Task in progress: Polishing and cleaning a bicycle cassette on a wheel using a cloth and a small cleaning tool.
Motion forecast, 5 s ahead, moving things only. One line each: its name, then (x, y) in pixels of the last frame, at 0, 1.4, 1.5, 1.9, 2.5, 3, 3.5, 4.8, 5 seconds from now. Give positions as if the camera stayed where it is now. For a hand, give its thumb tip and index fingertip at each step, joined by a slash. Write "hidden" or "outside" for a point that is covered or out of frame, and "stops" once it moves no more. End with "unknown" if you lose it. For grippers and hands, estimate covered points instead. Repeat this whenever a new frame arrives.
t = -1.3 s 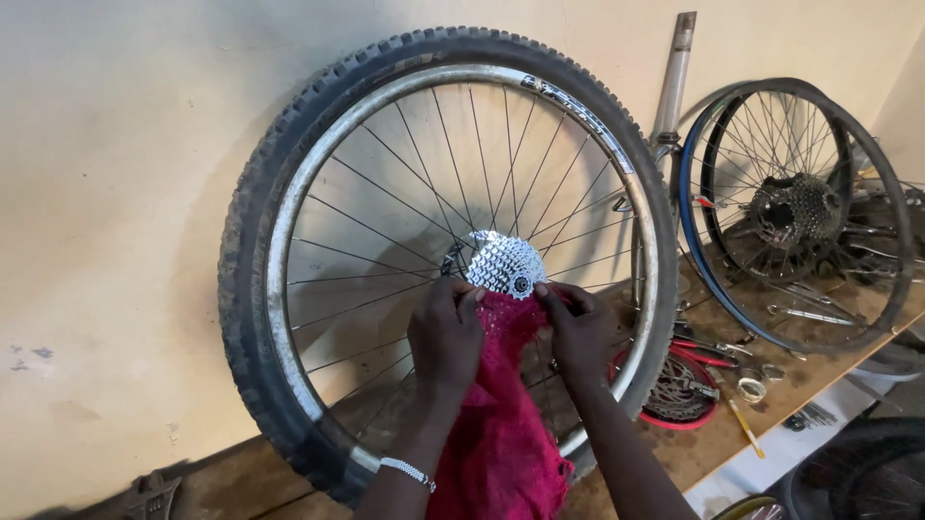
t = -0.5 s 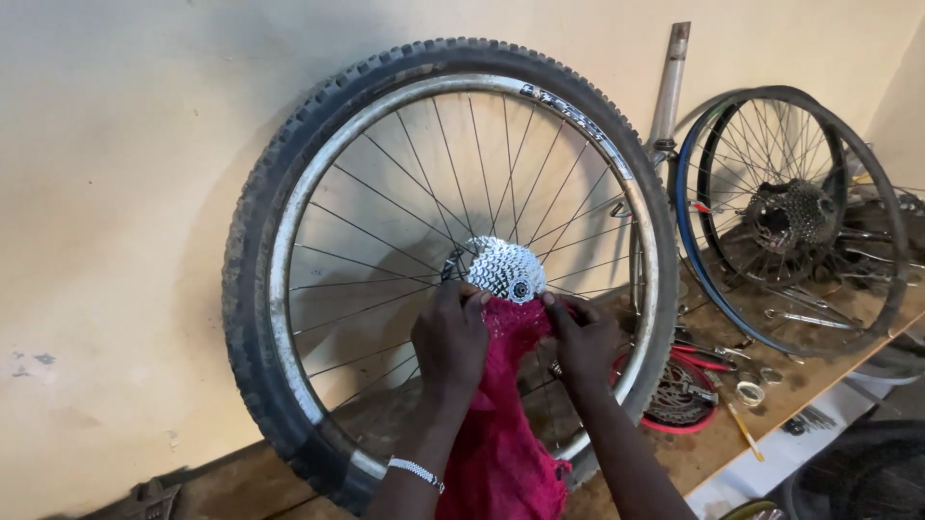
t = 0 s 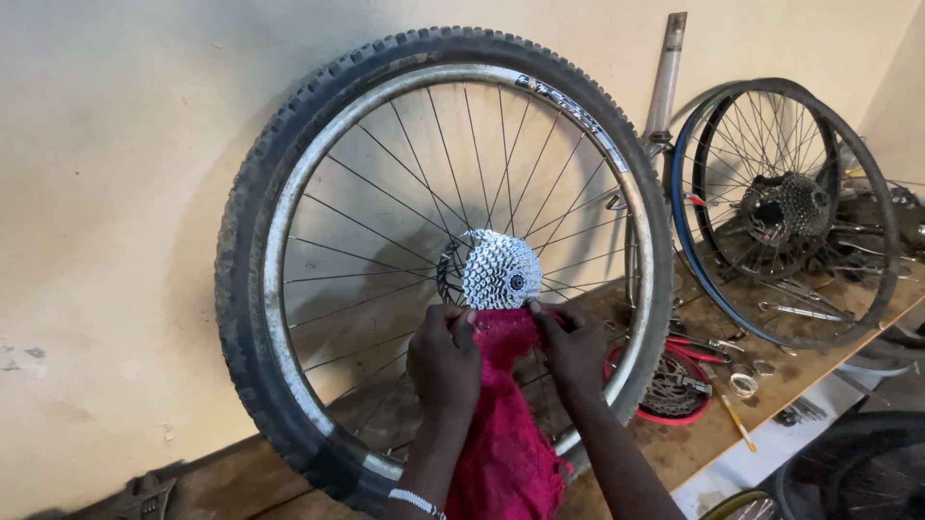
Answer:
red cloth: (503, 426) (507, 434) (513, 432) (580, 444) (668, 415) (652, 453) (597, 467) (654, 463) (677, 457)
small yellow brush: (736, 419) (736, 419) (736, 419) (727, 412) (735, 432) (742, 442) (876, 461) (852, 452) outside
left hand: (471, 314)/(465, 316) (649, 405)/(636, 395) (648, 412)/(637, 385) (677, 396)/(670, 404) (654, 380)/(648, 379) (644, 404)/(649, 413) (671, 495)/(669, 464) (645, 469)/(638, 464) (680, 464)/(664, 459)
right hand: (530, 299)/(539, 306) (680, 400)/(673, 409) (722, 418)/(720, 417) (725, 429)/(743, 431) (740, 453)/(731, 446) (741, 466)/(723, 456) (883, 504)/(847, 505) (839, 477)/(820, 495) outside

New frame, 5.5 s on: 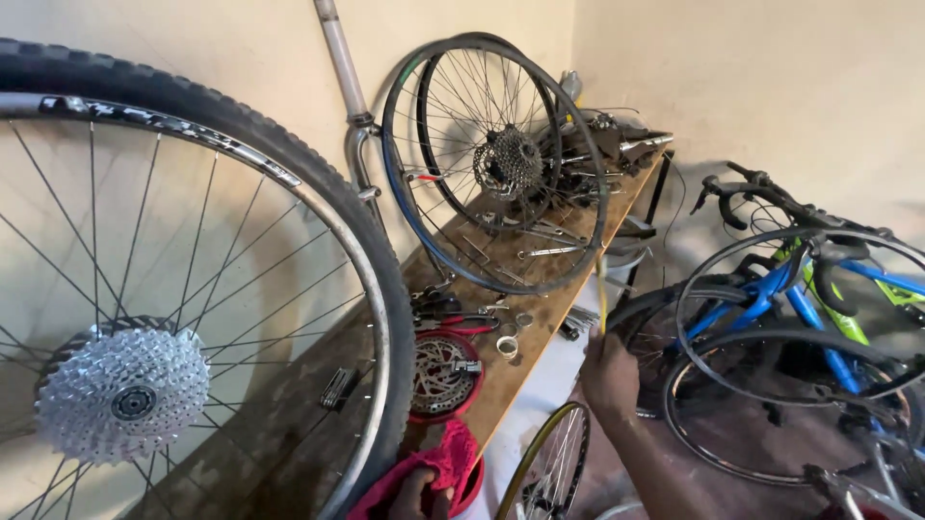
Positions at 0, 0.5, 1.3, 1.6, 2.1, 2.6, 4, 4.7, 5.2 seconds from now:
red cloth: (434, 469) (419, 468) (406, 492) outside outside (439, 515) outside stops
small yellow brush: (603, 300) (554, 374) (511, 428) (489, 432) (465, 481) (462, 468) (536, 458) (533, 340) (527, 337)
left hand: (449, 490)/(438, 472) (444, 487)/(433, 471) (441, 414)/(441, 406) (460, 421)/(456, 428) (430, 413)/(442, 437) (420, 390)/(443, 423) (474, 429)/(475, 416) (473, 434)/(467, 439) (470, 436)/(464, 436)
right hand: (595, 329)/(595, 356) (564, 387)/(565, 414) (531, 431)/(528, 464) (509, 457)/(504, 485) (475, 484)/(497, 511) (472, 499)/(503, 496) (554, 473)/(555, 511) (564, 337)/(555, 352) (555, 327)/(543, 345)

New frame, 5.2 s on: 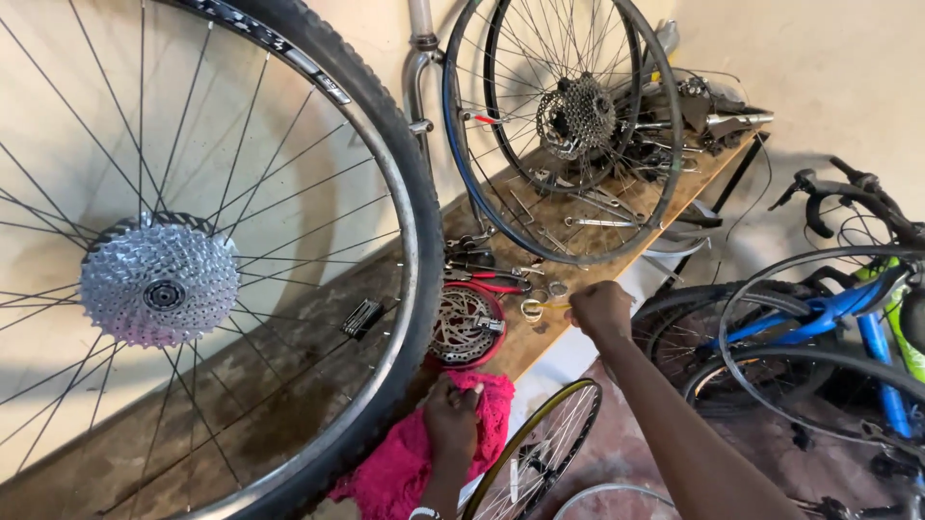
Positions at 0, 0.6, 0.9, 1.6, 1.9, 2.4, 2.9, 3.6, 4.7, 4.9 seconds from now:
red cloth: (408, 459) (403, 460) (357, 439) (202, 462) (193, 470) (194, 473) (211, 482) (221, 487) (234, 488) (228, 501)
small yellow brush: (554, 305) (553, 308) (434, 288) (261, 317) (254, 313) (262, 320) (252, 304) (268, 314) (277, 346) (261, 351)
left hand: (476, 389)/(470, 388) (463, 414)/(463, 415) (306, 398)/(308, 397) (167, 343)/(109, 296) (160, 348)/(111, 299) (156, 344)/(107, 298) (162, 343)/(111, 301) (168, 342)/(122, 307) (181, 338)/(123, 311) (146, 355)/(122, 342)
right hand: (585, 300)/(569, 317) (580, 309)/(583, 316) (468, 326)/(465, 328) (296, 351)/(287, 336) (289, 346)/(283, 326) (300, 355)/(294, 340) (288, 338)/(280, 317) (307, 345)/(298, 328) (314, 378)/(301, 365) (296, 388)/(284, 375)

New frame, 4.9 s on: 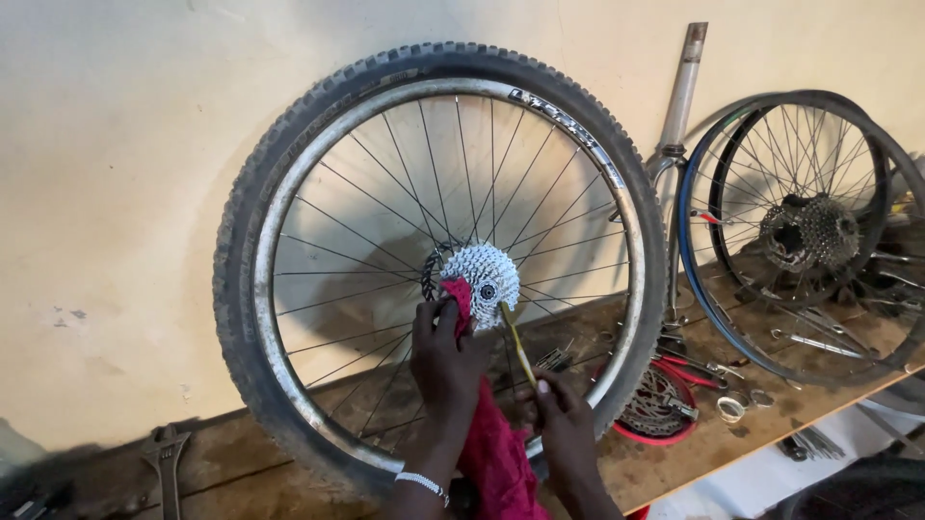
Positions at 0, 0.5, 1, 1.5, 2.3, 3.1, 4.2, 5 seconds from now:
red cloth: (494, 445) (479, 443) (470, 444) (484, 450) (518, 473) (569, 481) (522, 437) (486, 450)
small yellow brush: (519, 348) (497, 349) (489, 351) (502, 323) (584, 391) hidden (713, 444) (713, 444)
left hand: (468, 322)/(460, 309) (466, 316)/(462, 275) (467, 323)/(461, 283) (459, 322)/(462, 282) (520, 375)/(530, 333) (669, 442)/(680, 435) (461, 339)/(438, 296) (445, 334)/(436, 303)
right hand: (540, 384)/(528, 372) (499, 382)/(490, 381) (485, 385)/(473, 387) (498, 354)/(488, 359) (581, 419)/(567, 422) (726, 438)/(720, 447) (509, 375)/(502, 372) (473, 371)/(467, 361)

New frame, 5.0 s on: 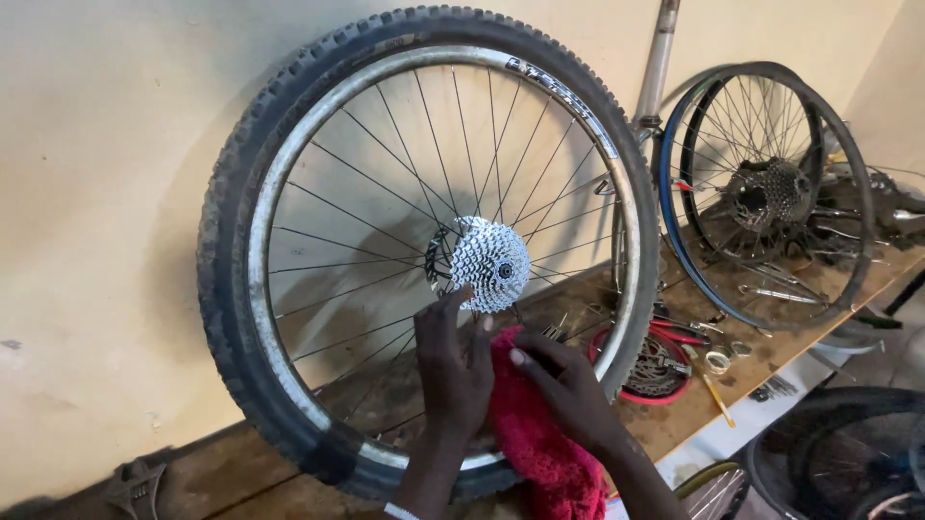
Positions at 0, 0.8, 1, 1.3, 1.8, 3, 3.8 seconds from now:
red cloth: (538, 433) (479, 400) (479, 396) (484, 391) (495, 412) (506, 368) (515, 363)
left hand: (486, 318)/(470, 287) (454, 275)/(446, 268) (446, 269)/(437, 262) (453, 265)/(447, 256) (454, 281)/(439, 281) (477, 244)/(453, 203) (465, 245)/(452, 207)
right hand: (514, 354)/(501, 345) (483, 316)/(487, 320) (482, 307)/(489, 314) (496, 299)/(500, 308) (496, 372)/(505, 390) (521, 272)/(529, 265) (506, 245)/(507, 239)

